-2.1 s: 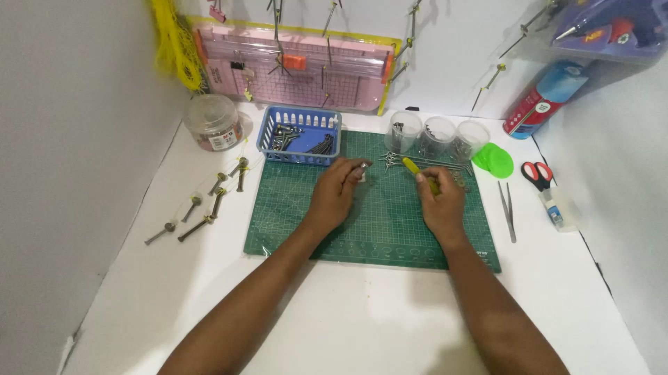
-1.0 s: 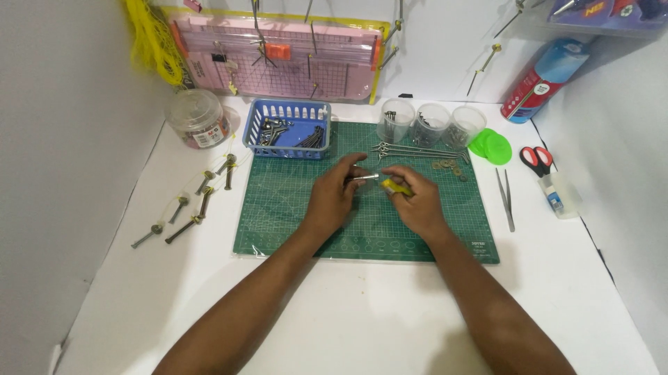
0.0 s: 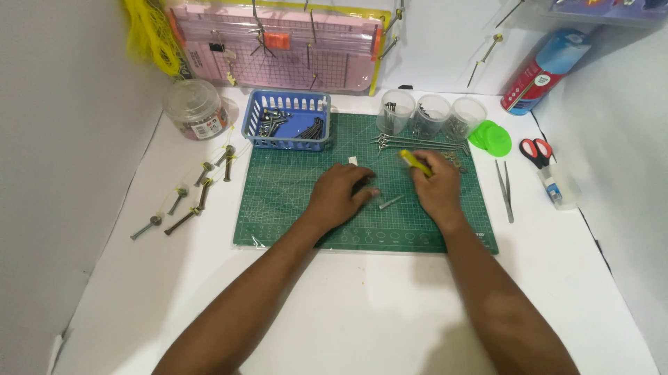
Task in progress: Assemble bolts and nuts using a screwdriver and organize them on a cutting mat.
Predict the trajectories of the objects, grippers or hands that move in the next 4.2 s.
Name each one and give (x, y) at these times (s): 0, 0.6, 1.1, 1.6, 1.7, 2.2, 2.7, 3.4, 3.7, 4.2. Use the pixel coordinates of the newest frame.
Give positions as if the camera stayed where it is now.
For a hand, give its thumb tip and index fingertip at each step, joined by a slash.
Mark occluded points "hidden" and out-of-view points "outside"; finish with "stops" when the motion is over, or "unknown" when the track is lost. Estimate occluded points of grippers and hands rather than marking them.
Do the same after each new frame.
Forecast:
yellow toothbrush: (417, 164) (423, 162) (396, 174) (393, 172) (394, 171) (397, 162) (375, 170) (382, 159) (377, 152) (388, 152)
long silver bolt: (390, 202) (367, 187) (332, 158) (345, 163) (346, 164) (355, 169) (354, 173) (353, 162) (348, 152) (343, 152)
left hand: (377, 194)/(373, 177) (363, 191)/(358, 181) (342, 163)/(336, 155) (352, 173)/(351, 161) (352, 174)/(350, 163) (354, 175)/(358, 164) (350, 176)/(356, 170) (346, 168)/(352, 157) (345, 159)/(349, 153) (336, 159)/(340, 153)
right hand: (413, 167)/(414, 155) (420, 164)/(419, 153) (384, 194)/(392, 171) (382, 194)/(391, 175) (383, 193)/(393, 174) (402, 164)/(398, 158) (381, 172)/(382, 168) (385, 165)/(382, 153) (383, 161)/(382, 147) (394, 158)/(391, 149)

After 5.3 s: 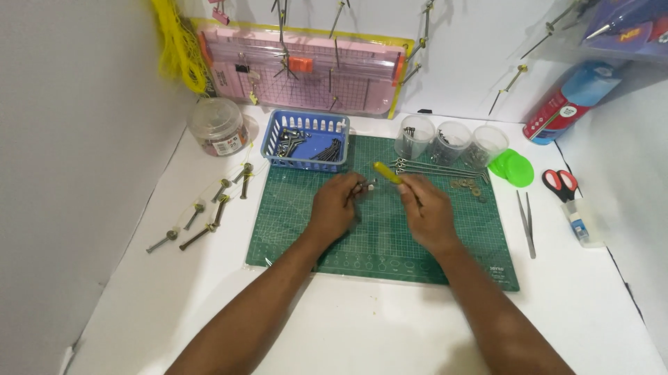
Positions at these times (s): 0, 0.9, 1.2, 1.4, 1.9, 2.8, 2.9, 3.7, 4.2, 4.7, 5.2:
left hand: (351, 194)/(362, 185) (347, 191)/(359, 185) (349, 190)/(360, 181) (352, 189)/(360, 180) (354, 187)/(362, 185) (356, 183)/(358, 176) (357, 182)/(358, 176) (355, 184)/(362, 175) (361, 183)/(363, 176) stops
right hand: (400, 188)/(397, 177) (407, 191)/(404, 182) (402, 193)/(399, 185) (401, 195)/(398, 187) (403, 193)/(399, 188) (406, 195)/(401, 191) (405, 196)/(399, 195) (407, 194)/(402, 194) (405, 192)/(402, 187) (407, 191)/(398, 192) (406, 192)/(405, 182)

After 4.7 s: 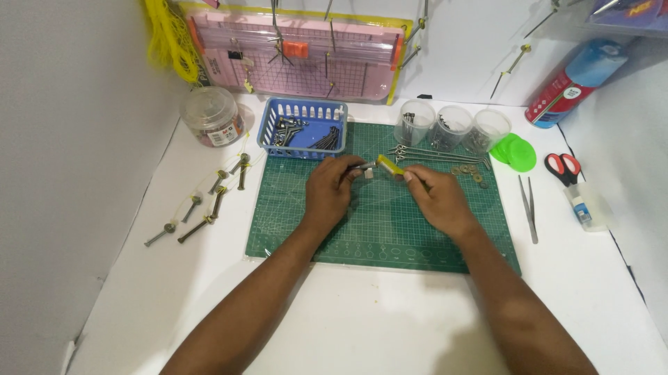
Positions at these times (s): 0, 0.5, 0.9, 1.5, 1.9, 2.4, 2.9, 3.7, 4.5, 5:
yellow toothbrush: (402, 172) (400, 170) (401, 172) (400, 173) (415, 163) (413, 159) (411, 160) (394, 173) (410, 162) (415, 163)
long silver bolt: (365, 166) (366, 164) (366, 166) (363, 168) (369, 164) (390, 176) (378, 163) (385, 158) (379, 165) (379, 163)
left hand: (361, 170)/(362, 162) (359, 167)/(365, 164) (361, 170)/(362, 169) (362, 170)/(357, 168) (363, 168)/(367, 176) (383, 187)/(385, 172) (369, 176)/(367, 171) (370, 175)/(374, 179) (368, 170)/(371, 188) (364, 170)/(367, 186)
right hand: (406, 176)/(397, 177) (406, 178)/(404, 167) (405, 178)/(403, 168) (404, 179)/(401, 172) (418, 170)/(415, 163) (407, 172)/(404, 165) (416, 166)/(413, 157) (398, 178)/(398, 170) (415, 168)/(414, 160) (419, 169)/(419, 161)

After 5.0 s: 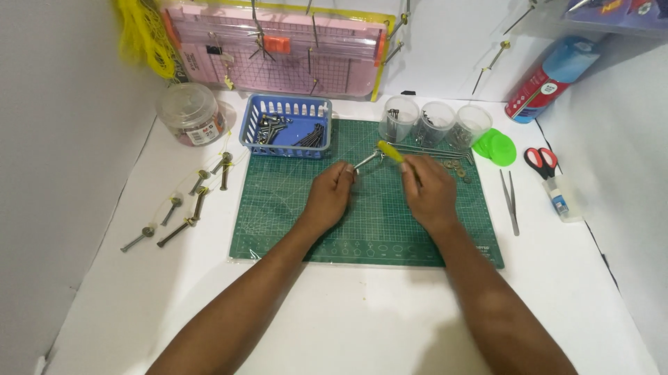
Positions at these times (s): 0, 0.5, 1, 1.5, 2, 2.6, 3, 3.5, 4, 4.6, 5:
yellow toothbrush: (401, 159) (376, 174) (396, 158) (407, 155) (397, 158) (398, 156) (390, 164) (382, 166) (397, 159) (385, 164) (391, 162)
long silver bolt: (365, 160) (367, 162) (365, 163) (365, 164) (373, 173) (365, 162) stops
left hand: (350, 167)/(354, 183) (350, 169)/(354, 181) (349, 170)/(352, 187) (347, 169)/(352, 188) (369, 183)/(368, 171) (358, 178)/(353, 173) (356, 178)/(354, 173) (353, 172)/(357, 179) (349, 168)/(357, 181) (353, 173)/(356, 177) (353, 175)/(357, 173)
right hand: (404, 165)/(404, 158) (380, 180)/(379, 172) (399, 164)/(399, 157) (410, 159)/(407, 154) (389, 168)/(385, 168) (400, 161)/(397, 154) (392, 169)/(394, 162) (384, 170)/(386, 163) (399, 165)/(398, 158) (388, 171)/(389, 164) (392, 167)/(393, 160)

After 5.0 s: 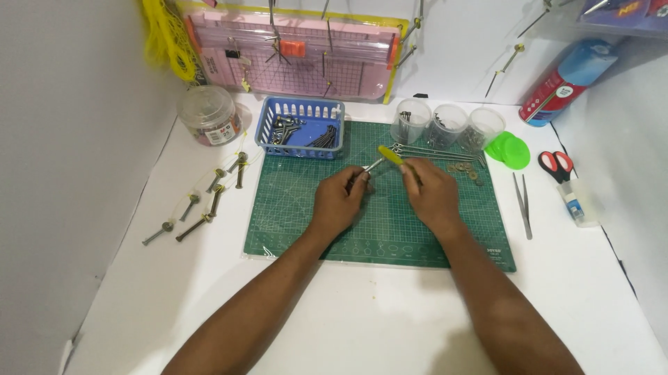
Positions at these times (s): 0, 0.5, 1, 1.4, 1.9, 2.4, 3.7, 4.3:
yellow toothbrush: (402, 164) (400, 170) (401, 169) (401, 164) (384, 174) (406, 159) (384, 181) (406, 166)
long silver bolt: (374, 165) (371, 165) (381, 175) (383, 177) (373, 156) (373, 161) (372, 165) (370, 165)
left hand: (364, 176)/(367, 174) (362, 172)/(369, 181) (367, 176)/(367, 193) (375, 188)/(374, 180) (363, 173)/(363, 174) (364, 177)/(363, 180) (355, 171)/(360, 189) (355, 170)/(360, 190)
right hand: (403, 169)/(404, 162) (404, 175)/(404, 169) (396, 174)/(396, 162) (396, 171)/(392, 168) (388, 179)/(390, 172) (409, 163)/(408, 158) (388, 186)/(388, 178) (409, 173)/(409, 165)

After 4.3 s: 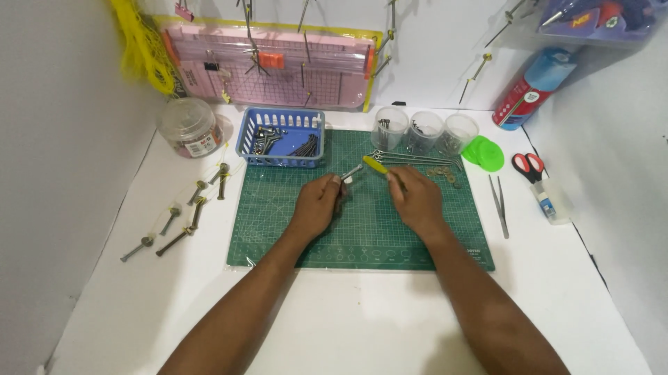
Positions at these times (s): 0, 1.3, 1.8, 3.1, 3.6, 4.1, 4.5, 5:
yellow toothbrush: (386, 172) (389, 167) (378, 175) (368, 185) (379, 174) (388, 169) (385, 174) (366, 183)
left hand: (337, 177)/(343, 196) (337, 177)/(343, 195) (344, 182)/(348, 179) (349, 189)/(348, 177) (344, 185)/(348, 180) (343, 181)/(350, 187) (340, 179)/(349, 194) (338, 179)/(345, 192)
right hand: (390, 179)/(389, 171) (392, 172)/(391, 165) (381, 181)/(379, 174) (371, 190)/(372, 182) (384, 179)/(381, 172) (391, 174)/(389, 166) (388, 178)/(387, 172) (370, 189)/(370, 181)

